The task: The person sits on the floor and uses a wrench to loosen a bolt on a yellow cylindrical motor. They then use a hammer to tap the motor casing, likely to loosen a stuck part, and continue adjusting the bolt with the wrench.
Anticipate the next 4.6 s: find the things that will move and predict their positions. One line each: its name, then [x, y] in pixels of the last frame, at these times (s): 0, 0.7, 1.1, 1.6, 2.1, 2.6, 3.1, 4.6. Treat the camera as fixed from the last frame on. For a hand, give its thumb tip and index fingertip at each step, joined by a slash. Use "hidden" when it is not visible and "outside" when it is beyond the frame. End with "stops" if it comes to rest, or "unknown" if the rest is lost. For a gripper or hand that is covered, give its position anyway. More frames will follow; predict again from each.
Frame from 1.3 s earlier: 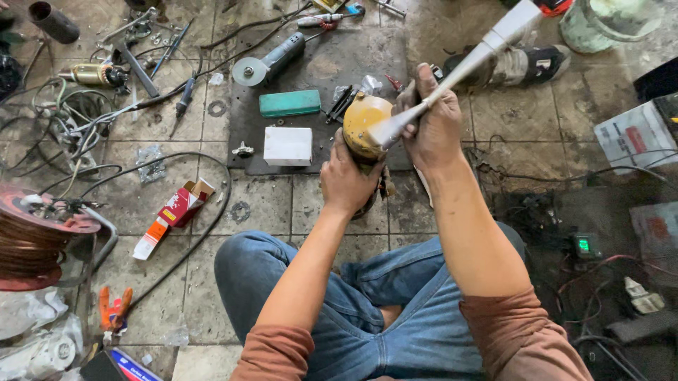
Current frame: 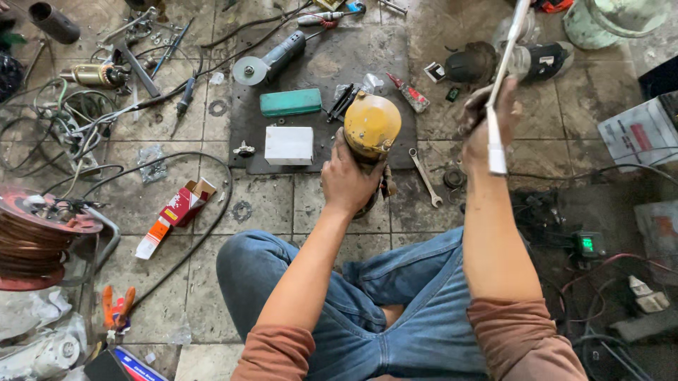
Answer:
Y-shaped socket wrench: [492, 104] [396, 193] [397, 195] [397, 195] [397, 195] [397, 195] [396, 193] [366, 36]
long metal through bolt: hidden hidden [387, 144] [389, 138] [452, 43] [401, 137] hidden hidden
right hand: [518, 79]/[478, 102] [387, 166]/[398, 158] [372, 147]/[401, 143] [389, 138]/[407, 126] [515, 48]/[527, 28] [395, 135]/[397, 128] [392, 180]/[401, 174] [365, 22]/[353, 19]

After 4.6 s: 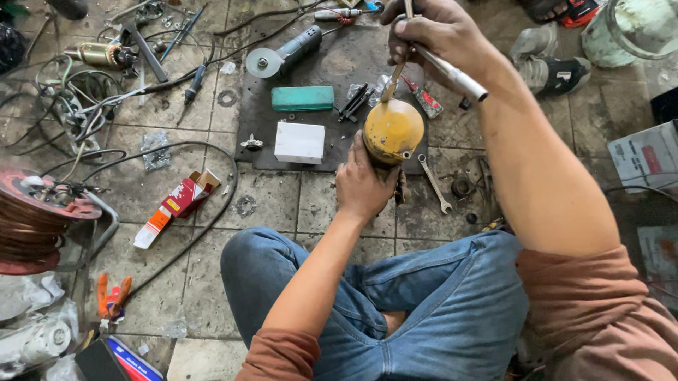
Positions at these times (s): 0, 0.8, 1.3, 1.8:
Y-shaped socket wrench: [411, 44] [420, 46] [412, 33] [400, 16]
right hand: [395, 25]/[382, 21] [388, 11]/[399, 6] unknown

